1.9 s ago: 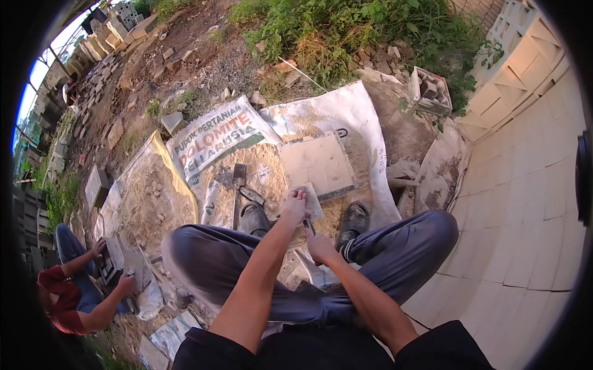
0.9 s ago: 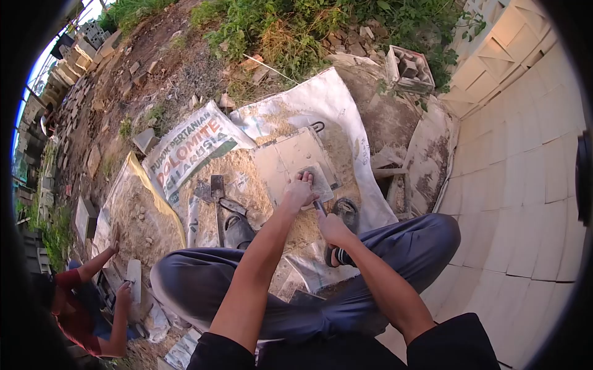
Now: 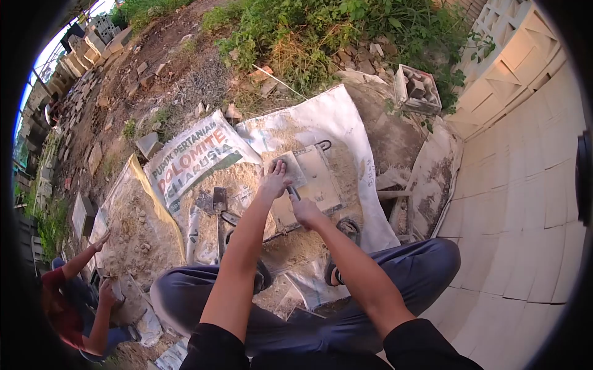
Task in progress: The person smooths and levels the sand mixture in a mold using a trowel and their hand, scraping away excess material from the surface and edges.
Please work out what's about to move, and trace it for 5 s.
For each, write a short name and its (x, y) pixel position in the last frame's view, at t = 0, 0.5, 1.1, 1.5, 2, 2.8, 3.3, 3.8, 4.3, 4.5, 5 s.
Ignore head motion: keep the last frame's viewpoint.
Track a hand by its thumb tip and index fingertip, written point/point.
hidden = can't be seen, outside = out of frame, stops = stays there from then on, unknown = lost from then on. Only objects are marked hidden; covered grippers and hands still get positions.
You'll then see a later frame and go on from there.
square-bladed metal trowel: (291, 177) (320, 237) (327, 166) (335, 213) (359, 202) (358, 210) (341, 162) (356, 215) (328, 182) (304, 171) (323, 218)
left hand: (291, 182)/(283, 163) (319, 244)/(310, 222) (324, 173)/(315, 153) (333, 218)/(327, 195) (357, 207)/(350, 184) (358, 219)/(347, 198) (340, 170)/(327, 150) (355, 220)/(344, 200) (330, 185)/(316, 161) (307, 171)/(296, 152) (323, 218)/(312, 198)
right hand: (291, 196)/(299, 212) (322, 264)/(330, 273) (327, 184)/(333, 205) (337, 233)/(342, 248) (367, 223)/(370, 239) (370, 228)/(372, 248) (352, 179)/(360, 203) (363, 235)/(370, 258) (337, 208)/(342, 230) (307, 186)/(314, 203) (326, 242)/(334, 254)

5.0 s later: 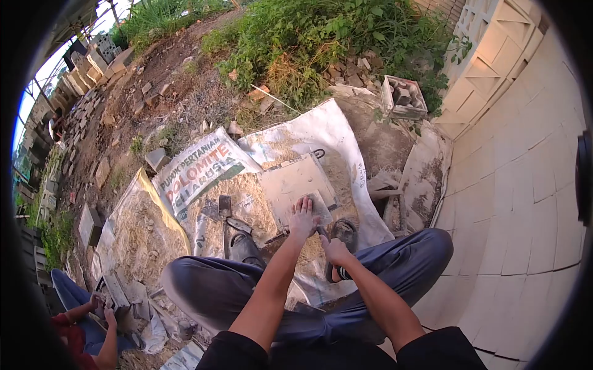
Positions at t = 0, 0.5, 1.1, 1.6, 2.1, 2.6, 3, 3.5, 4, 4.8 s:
square-bladed metal trowel: (319, 216) (321, 266) (284, 182) (308, 241) (271, 181) (298, 243) (303, 175) (327, 229) (315, 161) (349, 211)
left hand: (319, 217)/(309, 199) (311, 261)/(309, 256) (267, 225)/(263, 220) (272, 216)/(277, 216) (261, 222)/(264, 220) (257, 216)/(265, 216) (287, 228)/(274, 209) (285, 212)/(275, 198) (301, 204)/(290, 187) (306, 182)/(297, 167)
right hand: (322, 235)/(331, 248) (327, 284)/(324, 275) (288, 199)/(299, 196) (322, 262)/(334, 263) (277, 193)/(289, 198) (311, 263)/(323, 266) (313, 194)/(324, 201) (338, 249)/(349, 253) (325, 174)/(333, 187) (364, 230)/(369, 249)

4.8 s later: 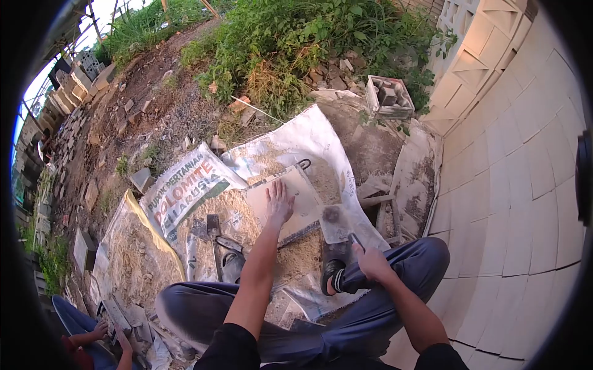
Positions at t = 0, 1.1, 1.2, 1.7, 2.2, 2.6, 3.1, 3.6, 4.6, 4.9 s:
square-bladed metal trowel: (338, 227) (330, 185) (327, 185) (284, 220) (274, 225) (272, 218) (270, 215) (271, 220) (288, 245) (289, 251)
left hand: (292, 197)/(283, 182) (279, 219)/(270, 203) (278, 217)/(268, 202) (262, 228)/(267, 229) (259, 228)/(266, 229) (259, 229)/(267, 229) (260, 228)/(269, 230) (259, 229)/(267, 229) (278, 241)/(260, 241) (279, 239)/(261, 238)
right hand: (356, 246)/(363, 264) (343, 213)/(342, 231) (339, 215)/(341, 230) (300, 240)/(307, 234) (286, 244)/(295, 236) (284, 239)/(293, 232) (280, 236)/(290, 228) (280, 242)/(289, 232) (301, 269)/(307, 257) (301, 274)/(307, 260)

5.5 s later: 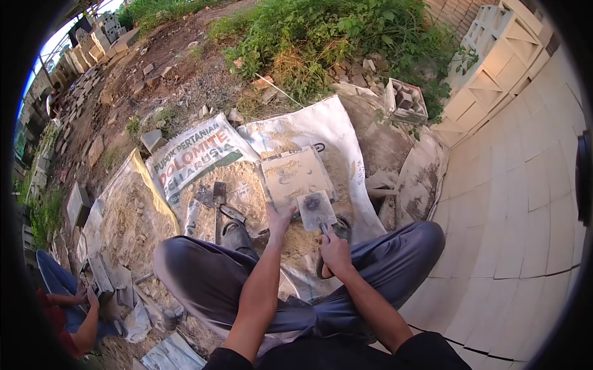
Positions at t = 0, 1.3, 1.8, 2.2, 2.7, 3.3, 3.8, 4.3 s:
square-bladed metal trowel: (318, 213) (309, 184) (303, 175) (303, 177) (350, 145) (345, 130) (342, 130) (338, 129)
left hand: (290, 207)/(268, 201) (286, 211)/(268, 205) (287, 212)/(268, 204) (286, 211)/(267, 204) (288, 176)/(273, 165) (315, 169)/(308, 155) (306, 167)/(294, 153) (313, 173)/(311, 158)
right hand: (324, 236)/(330, 226) (315, 205)/(322, 199) (309, 195)/(316, 192) (307, 191)/(314, 190) (369, 154)/(361, 165) (355, 151)/(359, 155) (353, 151)/(353, 160) (350, 149)/(353, 148)

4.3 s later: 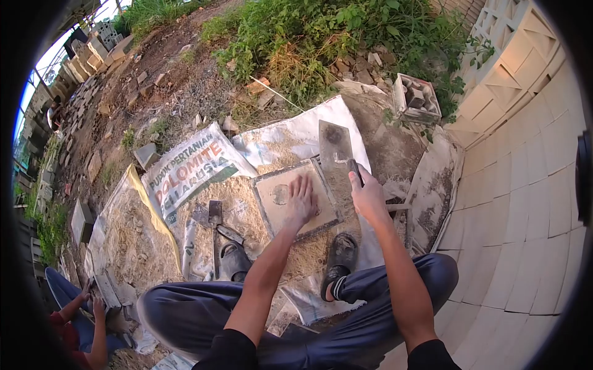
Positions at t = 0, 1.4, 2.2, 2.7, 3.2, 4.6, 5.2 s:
square-bladed metal trowel: (338, 147) (318, 189) (369, 200) (361, 197) (357, 192) (350, 191) (355, 191)
left hand: (313, 193)/(310, 176) (256, 232)/(259, 231) (327, 257)/(335, 243) (332, 257)/(335, 249) (308, 174)/(305, 164) (317, 171)/(305, 158) (326, 195)/(324, 177)
right hand: (354, 173)/(357, 169) (335, 216)/(343, 222) (372, 220)/(377, 225) (365, 216)/(368, 223) (363, 213)/(366, 222) stops

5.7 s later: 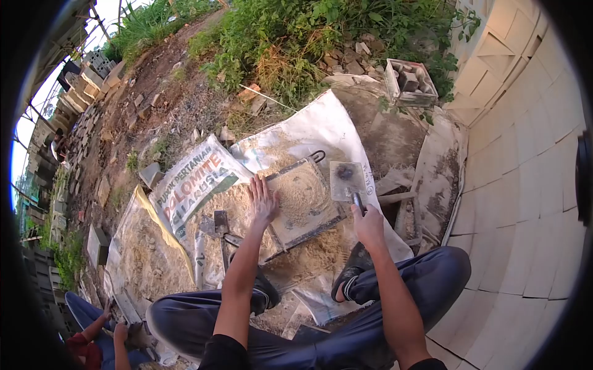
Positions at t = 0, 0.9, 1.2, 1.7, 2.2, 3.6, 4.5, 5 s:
square-bladed metal trowel: (348, 185) (343, 184) (344, 181) (306, 181) (328, 218) (325, 223) (286, 191) (316, 243)
left hand: (276, 191)/(261, 176) (287, 190)/(267, 184) (319, 170)/(305, 157) (308, 179)/(301, 166) (329, 216)/(319, 200) (325, 223)/(318, 204) (290, 189)/(282, 173) (317, 246)/(306, 225)
right hand: (354, 206)/(361, 212) (352, 204)/(359, 212) (354, 205)/(361, 212) (308, 203)/(321, 202) (331, 240)/(345, 234) (326, 249)/(340, 248) (290, 211)/(303, 217) (316, 270)/(328, 270)

